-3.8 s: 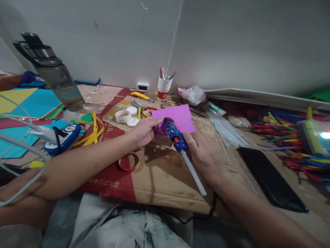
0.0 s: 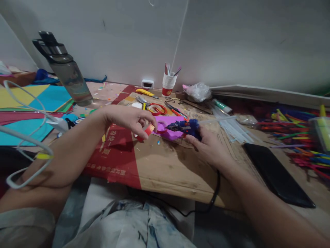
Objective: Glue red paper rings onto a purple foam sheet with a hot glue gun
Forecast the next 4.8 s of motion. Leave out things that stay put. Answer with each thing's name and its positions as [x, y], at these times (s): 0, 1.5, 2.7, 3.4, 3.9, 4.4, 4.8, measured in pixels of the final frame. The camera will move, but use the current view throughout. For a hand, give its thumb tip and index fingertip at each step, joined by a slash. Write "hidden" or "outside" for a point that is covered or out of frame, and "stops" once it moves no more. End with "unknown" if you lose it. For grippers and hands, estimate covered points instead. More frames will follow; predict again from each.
blue hot glue gun: [187, 127] [226, 108] [218, 109] [226, 109] [225, 108] [226, 109] [223, 108]
purple foam sheet: [168, 127] [168, 127] [168, 127] [168, 127] [168, 127] [168, 127] [169, 137]
red paper ring: [161, 127] [161, 127] [161, 127] [161, 127] [161, 127] [161, 127] [160, 136]
red paper ring: [145, 130] [181, 116] [175, 135] [175, 130] [175, 134] [175, 130] [174, 130]
left hand: [150, 128]/[155, 121] [184, 120]/[183, 111] [177, 133]/[178, 123] [177, 137]/[179, 128] [176, 141]/[178, 131] [180, 131]/[174, 124] [169, 122]/[168, 125]
right hand: [186, 134]/[185, 128] [220, 113]/[219, 113] [213, 116]/[213, 118] [217, 114]/[217, 115] stops

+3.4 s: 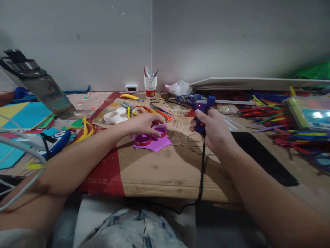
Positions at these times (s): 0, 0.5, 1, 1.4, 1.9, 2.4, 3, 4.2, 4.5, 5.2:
blue hot glue gun: [199, 103] [199, 103] [199, 103] [197, 103] [193, 105] [193, 105] [192, 105] [188, 108] stops
purple foam sheet: [153, 140] [153, 140] [153, 140] [152, 140] [153, 148] stops
red paper ring: [143, 139] [143, 139] [143, 139] [143, 138] [146, 151] stops
left hand: [161, 137]/[164, 128] [161, 141]/[163, 131] [164, 131]/[159, 125] [153, 124]/[154, 127] [151, 130]/[149, 132] [158, 144]/[163, 132] [159, 142]/[163, 131] [159, 144]/[162, 128] [160, 140]/[162, 132] [152, 115]/[155, 124]
right hand: [192, 109]/[194, 110] [192, 109]/[195, 111] [192, 110]/[195, 111] [191, 111]/[193, 111] [188, 113]/[190, 113] [187, 113]/[189, 114] [186, 113]/[189, 115] [184, 117]/[186, 120] stops

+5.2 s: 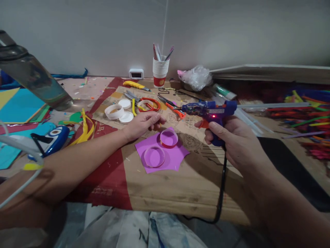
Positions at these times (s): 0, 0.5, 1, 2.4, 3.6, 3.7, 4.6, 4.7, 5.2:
red paper ring: [169, 139] [168, 139] [170, 145] [173, 152] [165, 137] [166, 137] [168, 140] stops
left hand: [164, 114]/[164, 123] [170, 136]/[170, 131] [172, 150]/[176, 137] [174, 164]/[181, 147] [165, 146]/[172, 127] [164, 147]/[172, 127] [165, 149]/[172, 134] stops

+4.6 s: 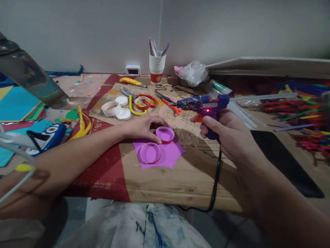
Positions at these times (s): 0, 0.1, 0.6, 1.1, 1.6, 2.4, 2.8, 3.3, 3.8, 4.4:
blue hot glue gun: [207, 103] [207, 104] [206, 104] [206, 104] [209, 106] [193, 127] stops
right hand: [200, 116]/[200, 114] [201, 116]/[200, 113] [200, 117]/[201, 114] [200, 116]/[201, 116] [206, 119]/[208, 128] [194, 136]/[201, 139] [196, 137]/[205, 140] [194, 137]/[199, 138] [195, 136]/[198, 137] [195, 136]/[197, 137]

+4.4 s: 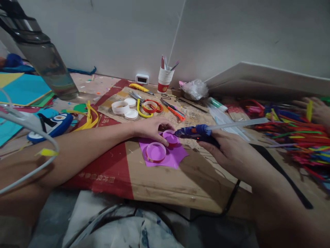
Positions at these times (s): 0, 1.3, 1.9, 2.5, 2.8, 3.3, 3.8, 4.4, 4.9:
right hand: [200, 139]/[200, 141] [199, 139]/[202, 143] [199, 141]/[205, 147] [197, 140]/[200, 145] [199, 141]/[204, 146] [198, 140]/[204, 147] [198, 140]/[204, 146] [199, 140]/[200, 143] [198, 141]/[199, 143]

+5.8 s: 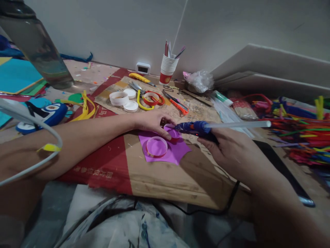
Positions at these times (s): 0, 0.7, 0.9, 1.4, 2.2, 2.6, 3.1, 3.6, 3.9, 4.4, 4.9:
right hand: [201, 137]/[202, 140] [199, 137]/[200, 141] [202, 137]/[202, 141] [197, 136]/[197, 140] [198, 136]/[198, 140] [201, 136]/[202, 141] [204, 138]/[208, 145] [203, 138]/[210, 146] [205, 139]/[216, 147] [204, 137]/[208, 142] [205, 136]/[204, 137]

